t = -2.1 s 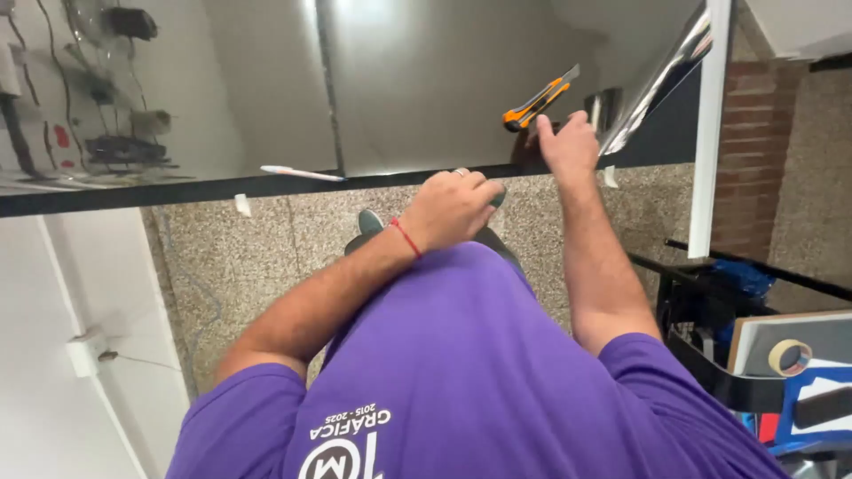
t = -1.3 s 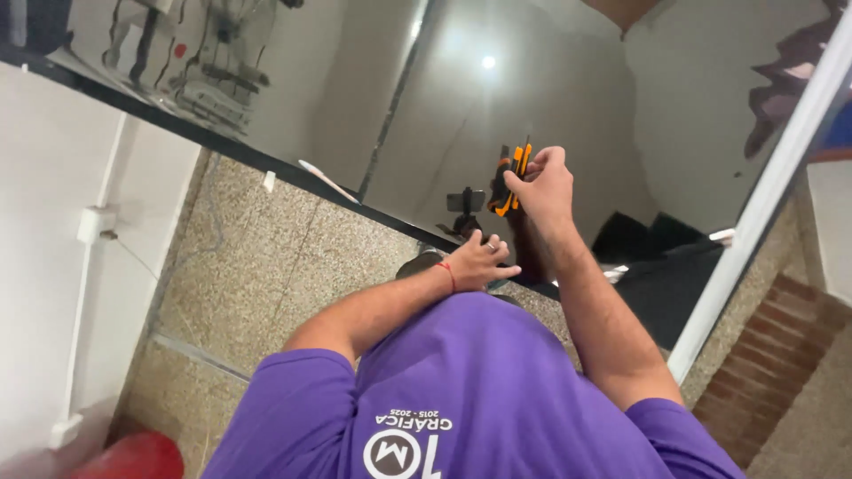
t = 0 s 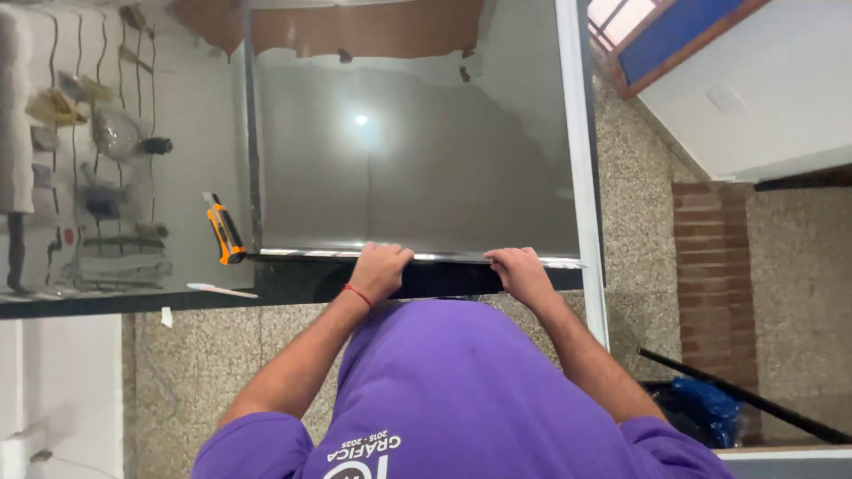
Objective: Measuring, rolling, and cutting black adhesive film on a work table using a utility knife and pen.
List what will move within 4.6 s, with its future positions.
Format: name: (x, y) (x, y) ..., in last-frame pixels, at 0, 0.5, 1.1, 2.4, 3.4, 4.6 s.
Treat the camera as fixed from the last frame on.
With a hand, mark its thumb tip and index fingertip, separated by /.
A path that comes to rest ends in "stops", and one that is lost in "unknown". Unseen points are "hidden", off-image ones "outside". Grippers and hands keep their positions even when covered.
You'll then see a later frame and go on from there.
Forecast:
glossy black film sheet: (415, 133) (410, 134) (401, 124) (408, 140) (407, 149) (412, 161)
left hand: (401, 262)/(406, 260) (397, 230)/(402, 228) (403, 230)/(407, 230) (407, 242)/(412, 236) (407, 244)/(415, 237) (418, 233)/(421, 230)
right hand: (491, 266)/(486, 256) (449, 241)/(436, 217) (448, 243)/(447, 228) (455, 245)/(444, 232) (444, 249)/(435, 240) (446, 249)/(441, 241)

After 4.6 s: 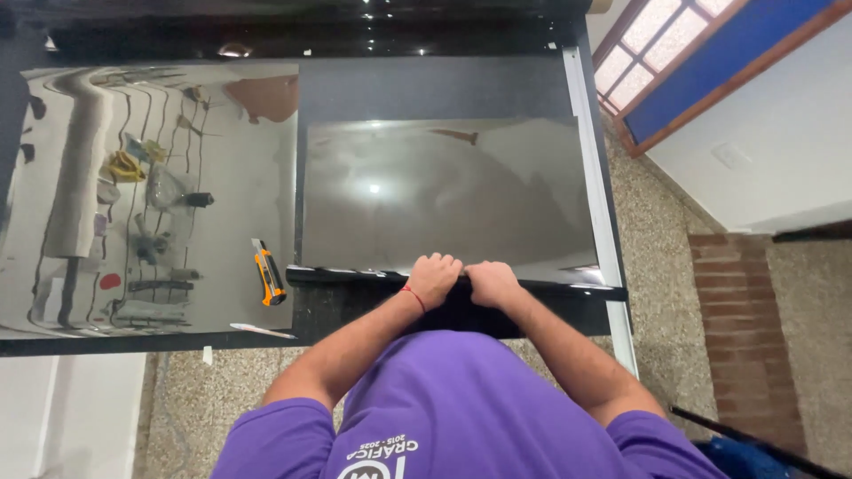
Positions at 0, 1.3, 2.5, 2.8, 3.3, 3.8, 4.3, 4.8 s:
glossy black film sheet: (446, 206) (446, 222) (447, 231) (451, 234) (448, 235) (448, 236) (451, 240) (446, 249)
left hand: (450, 274)/(453, 271) (446, 275)/(448, 274) (444, 269)/(448, 266) (449, 267)/(450, 267) (448, 265)/(450, 264) (445, 266)/(447, 265) (442, 271)/(447, 260) (441, 261)/(448, 252)
right hand: (477, 290)/(472, 282) (474, 292)/(467, 276) (475, 283)/(466, 269) (474, 281)/(468, 270) (476, 281)/(468, 267) (478, 275)/(467, 263) stops

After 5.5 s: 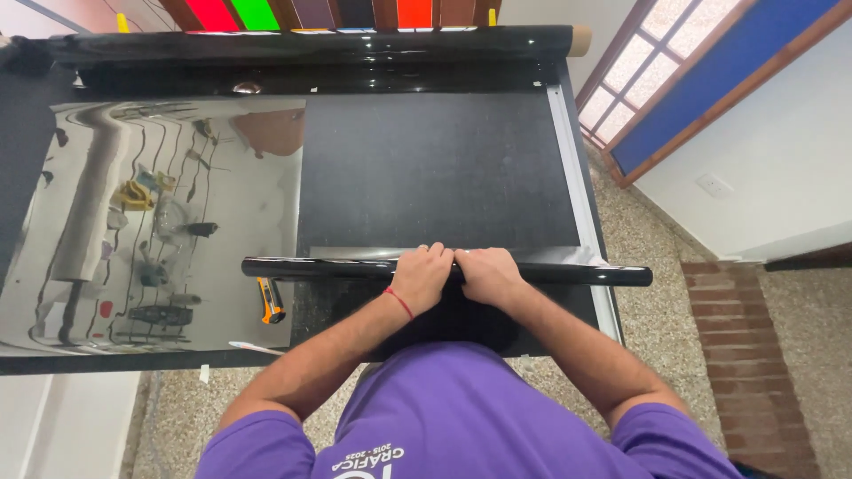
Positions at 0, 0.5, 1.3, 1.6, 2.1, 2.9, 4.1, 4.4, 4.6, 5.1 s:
glossy black film sheet: (447, 270) (440, 270) (446, 269) (451, 270) (446, 269) (451, 258) (464, 254) (463, 252) (463, 251) (546, 229)
left hand: (434, 274)/(441, 265) (433, 273)/(439, 268) (434, 279)/(441, 264) (434, 277)/(442, 261) (429, 280)/(436, 262) (428, 262)/(435, 249) (440, 265)/(447, 251) (440, 261)/(447, 250) (442, 252)/(451, 244) (361, 277)/(340, 269)
right hand: (469, 284)/(463, 268) (468, 285)/(463, 262) (474, 284)/(463, 262) (470, 286)/(464, 263) (472, 280)/(463, 261) (472, 271)/(460, 252) (474, 261)/(474, 247) (475, 268)/(472, 245) (477, 269)/(476, 245) (577, 233)/(578, 225)

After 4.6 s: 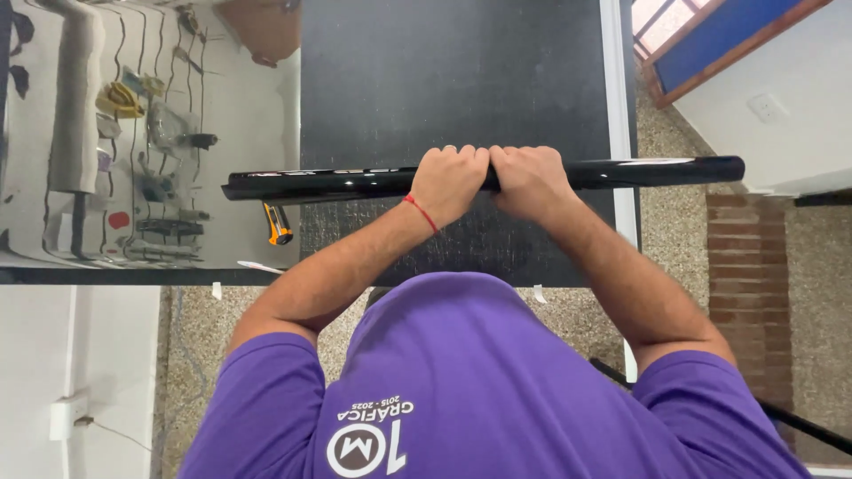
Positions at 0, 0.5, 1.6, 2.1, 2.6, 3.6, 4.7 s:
glossy black film sheet: (486, 177) (580, 154) (624, 160) (615, 175) (611, 185) (625, 175) (624, 164)
left hand: (463, 177)/(472, 169) (378, 209)/(353, 200) (373, 229)/(374, 228) (401, 259)/(401, 268) (400, 260)/(404, 281) (415, 247)/(430, 242) (413, 216)/(394, 202)
right hand: (499, 197)/(500, 171) (615, 160)/(618, 150) (661, 138)/(662, 149) (636, 165)/(635, 162) (635, 175)/(627, 167) (649, 166)/(649, 159) (669, 126)/(683, 157)

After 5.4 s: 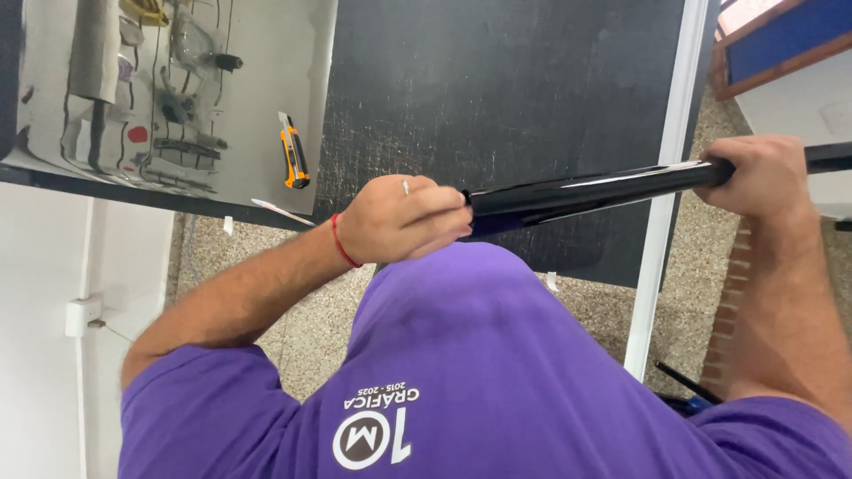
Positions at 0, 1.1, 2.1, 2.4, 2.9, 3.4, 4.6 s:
glossy black film sheet: (692, 174) (685, 172) (568, 261) (551, 258) (632, 309) (645, 321) (629, 342)
small piece of masking tape: (551, 282) (551, 282) (551, 282) (551, 282) (547, 264) (656, 351) hidden
left hand: (464, 225)/(471, 213) (437, 143)/(414, 117) (529, 265)/(529, 240) (552, 297)/(581, 245) (559, 269)/(546, 270) (651, 353)/(638, 355) (642, 352)/(634, 329)
right hand: (705, 171)/(708, 167) (705, 155)/(716, 180) (597, 291)/(601, 274) (597, 322)/(593, 304) (636, 345)/(629, 336) (646, 347)/(636, 346) (638, 375)/(623, 366)

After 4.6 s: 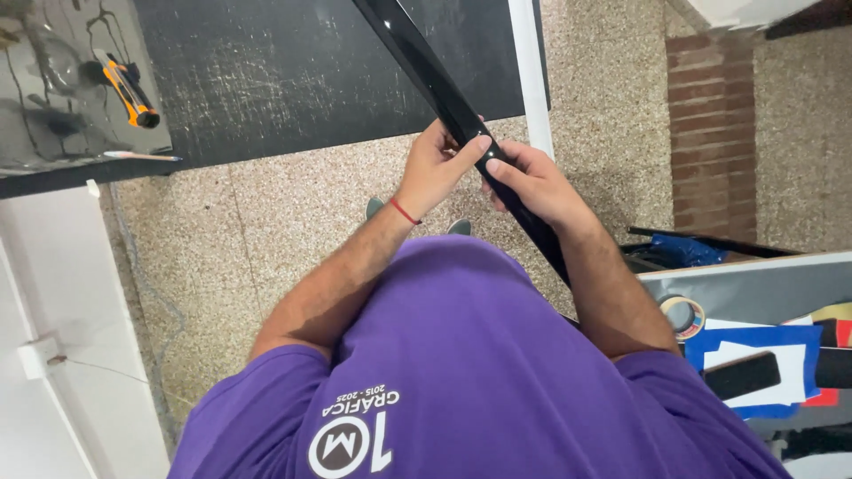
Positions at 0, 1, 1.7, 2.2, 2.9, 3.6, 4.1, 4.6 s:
glossy black film sheet: (473, 136) (385, 172) (291, 204) (197, 241) (157, 259) (133, 286) (114, 279) (46, 244)
small piece of masking tape: hidden (389, 181) (311, 201) (227, 234) (190, 252) (170, 286) (152, 280) (89, 239)
left hand: (486, 139)/(477, 123) (373, 191)/(374, 201) (293, 228)/(269, 168) (225, 252)/(213, 211) (176, 270)/(166, 223) (138, 308)/(125, 236) (136, 293)/(102, 234) (77, 259)/(28, 205)
right hand: (490, 164)/(479, 166) (394, 189)/(382, 180) (316, 217)/(298, 213) (188, 267)/(197, 259) (156, 268)/(165, 268) (140, 275)/(139, 272) (122, 273)/(110, 266) (61, 250)/(40, 229)

